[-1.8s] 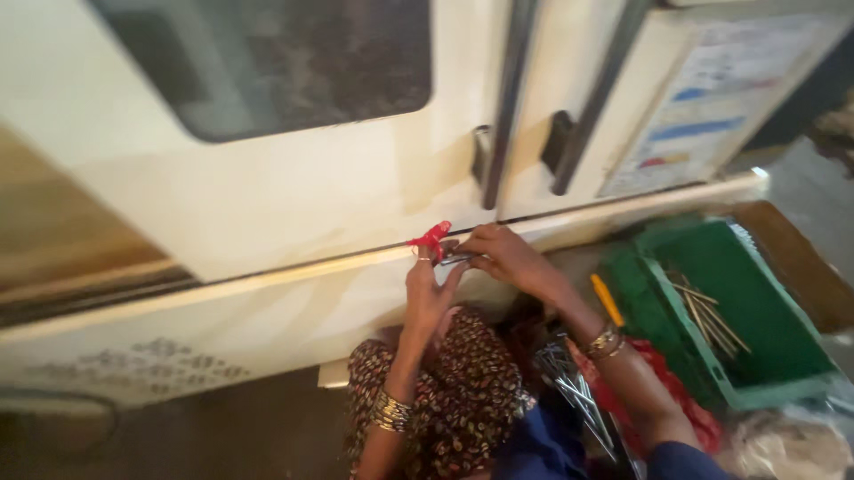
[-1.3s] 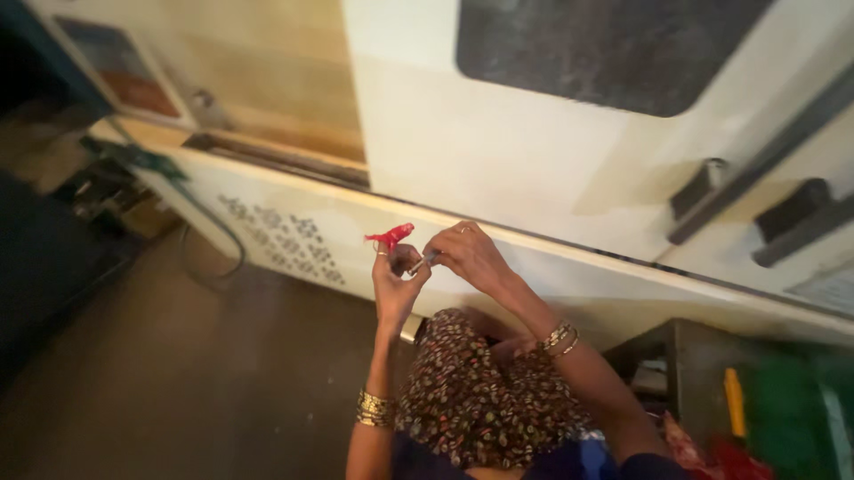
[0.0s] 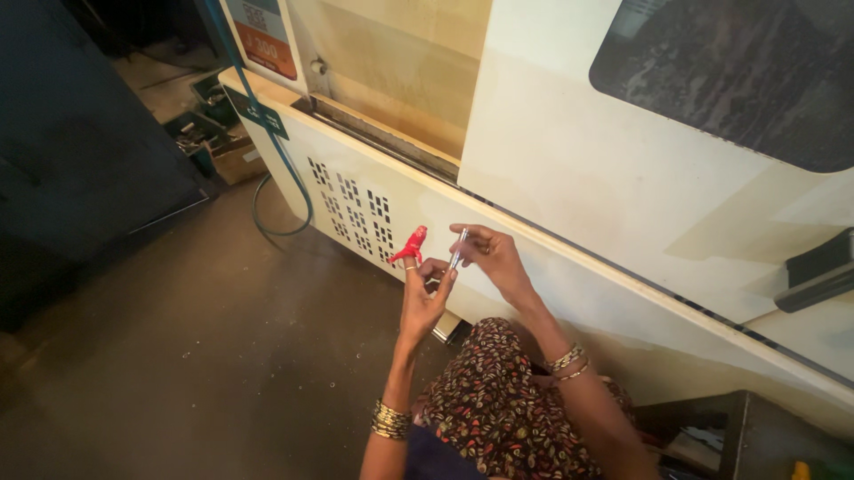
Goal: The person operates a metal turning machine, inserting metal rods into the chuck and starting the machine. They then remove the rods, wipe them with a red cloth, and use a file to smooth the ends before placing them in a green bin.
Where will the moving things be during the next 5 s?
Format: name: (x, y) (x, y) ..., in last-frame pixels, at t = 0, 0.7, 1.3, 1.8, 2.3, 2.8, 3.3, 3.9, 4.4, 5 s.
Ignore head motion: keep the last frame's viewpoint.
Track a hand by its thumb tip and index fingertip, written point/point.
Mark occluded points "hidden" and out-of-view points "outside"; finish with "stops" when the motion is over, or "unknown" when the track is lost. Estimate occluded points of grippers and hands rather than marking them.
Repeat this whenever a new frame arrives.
shiny metal rod: (458, 251) (459, 253) (459, 279) (473, 279) (478, 273) (477, 262) (475, 266) (468, 268) (491, 270) (730, 413)
left hand: (454, 269)/(426, 243) (453, 267)/(437, 257) (456, 282)/(428, 247) (475, 286)/(449, 248) (470, 278)/(444, 245) (474, 271)/(449, 240) (470, 270)/(455, 240) (467, 274)/(459, 266) (488, 277)/(469, 248) (722, 414)/(711, 406)
right hand: (459, 245)/(451, 231) (459, 255)/(459, 224) (465, 270)/(468, 236) (476, 269)/(493, 238) (480, 254)/(484, 233) (492, 254)/(486, 231) (489, 248)/(478, 239) (476, 263)/(474, 237) (512, 265)/(520, 242) outside

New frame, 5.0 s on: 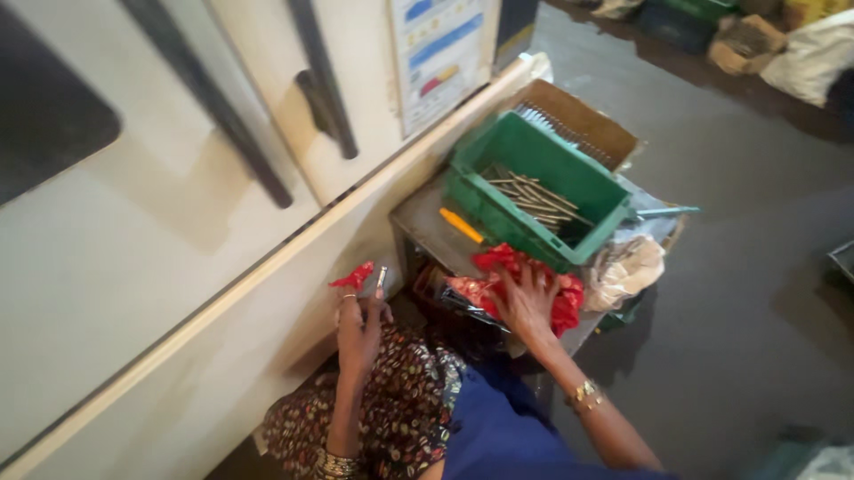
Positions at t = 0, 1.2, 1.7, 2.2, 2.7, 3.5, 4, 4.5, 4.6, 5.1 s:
shiny metal rod: (380, 284) (398, 266) (407, 272) (405, 273) (411, 272) (416, 279) (413, 271) (420, 281) (416, 280) (428, 254)
yellow-handled file: (462, 225) (443, 230) (429, 278) (433, 283) (453, 247) stops
red patterned cloth: (527, 289) (529, 310) stops
left hand: (377, 293)/(373, 292) (402, 283)/(411, 288) (414, 282)/(389, 257) (410, 280)/(391, 269) (409, 283)/(390, 254) (415, 288)/(400, 278) (405, 285)/(407, 271) (406, 286)/(408, 262) (407, 284)/(407, 264) (415, 287)/(417, 266)
right hand: (492, 291)/(502, 266) (446, 240)/(452, 221) (435, 288)/(419, 261) (432, 286)/(421, 271) (451, 250)/(449, 234) (419, 257)/(413, 230) (416, 275)/(407, 281) (427, 276)/(412, 283) (429, 278)/(411, 277) (433, 264)/(417, 258)

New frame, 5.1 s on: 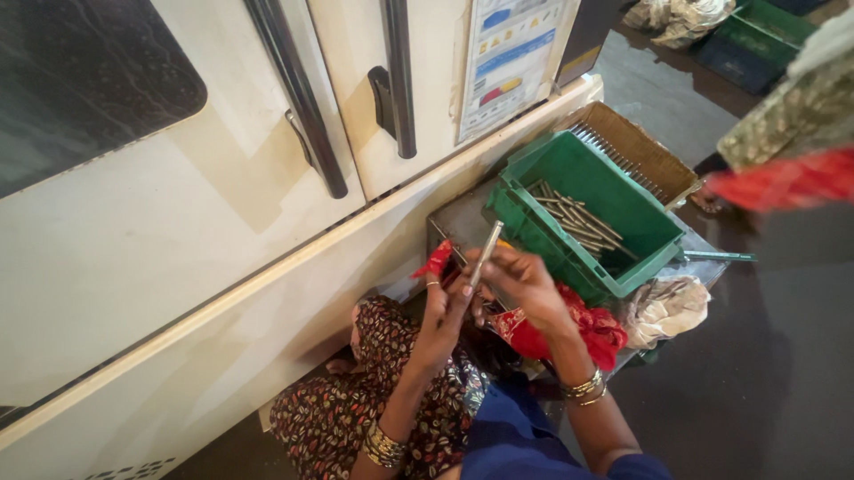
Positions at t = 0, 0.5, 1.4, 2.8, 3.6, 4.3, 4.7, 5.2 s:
shiny metal rod: (484, 256) (443, 274) (463, 283) (464, 283) (428, 266) (459, 279) (371, 289) (441, 290)
left hand: (467, 286)/(470, 266) (445, 270)/(411, 243) (451, 269)/(431, 238) (452, 273)/(423, 238) (438, 269)/(402, 230) (468, 285)/(458, 265) (392, 264)/(379, 250) (444, 269)/(463, 268)
right hand: (488, 267)/(472, 258) (458, 293)/(460, 270) (470, 298)/(477, 285) (471, 301)/(496, 305) (479, 304)/(477, 275) (475, 287)/(463, 273) (521, 275)/(510, 260) (473, 310)/(476, 291)

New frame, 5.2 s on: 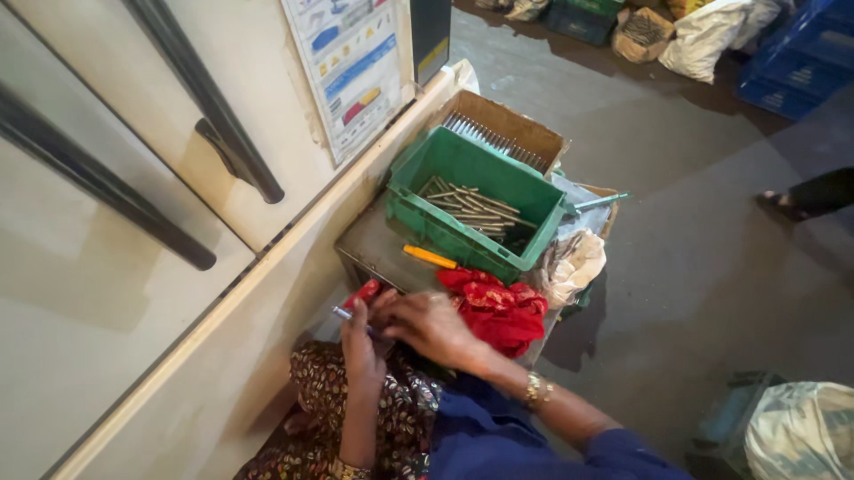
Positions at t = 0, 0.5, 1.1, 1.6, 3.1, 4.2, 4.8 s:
shiny metal rod: (358, 321) (351, 327) (330, 335) (283, 359) hidden hidden hidden
red patterned cloth: (496, 311) (459, 304) (374, 364) (352, 206) (315, 277) stops
beige rag: (571, 267) (571, 267) (571, 267) (571, 267) (371, 379) (353, 309) (360, 314)
left hand: (354, 299)/(376, 289) (340, 304)/(363, 303) (324, 316)/(321, 285) (267, 331)/(293, 328) (367, 349)/(347, 316) (374, 355)/(355, 328) (368, 358)/(348, 343)
right hand: (394, 330)/(391, 310) (470, 304)/(466, 292) (363, 345)/(348, 332) (342, 204)/(345, 167) (383, 336)/(372, 333) (372, 295)/(342, 295) (401, 277)/(359, 274)

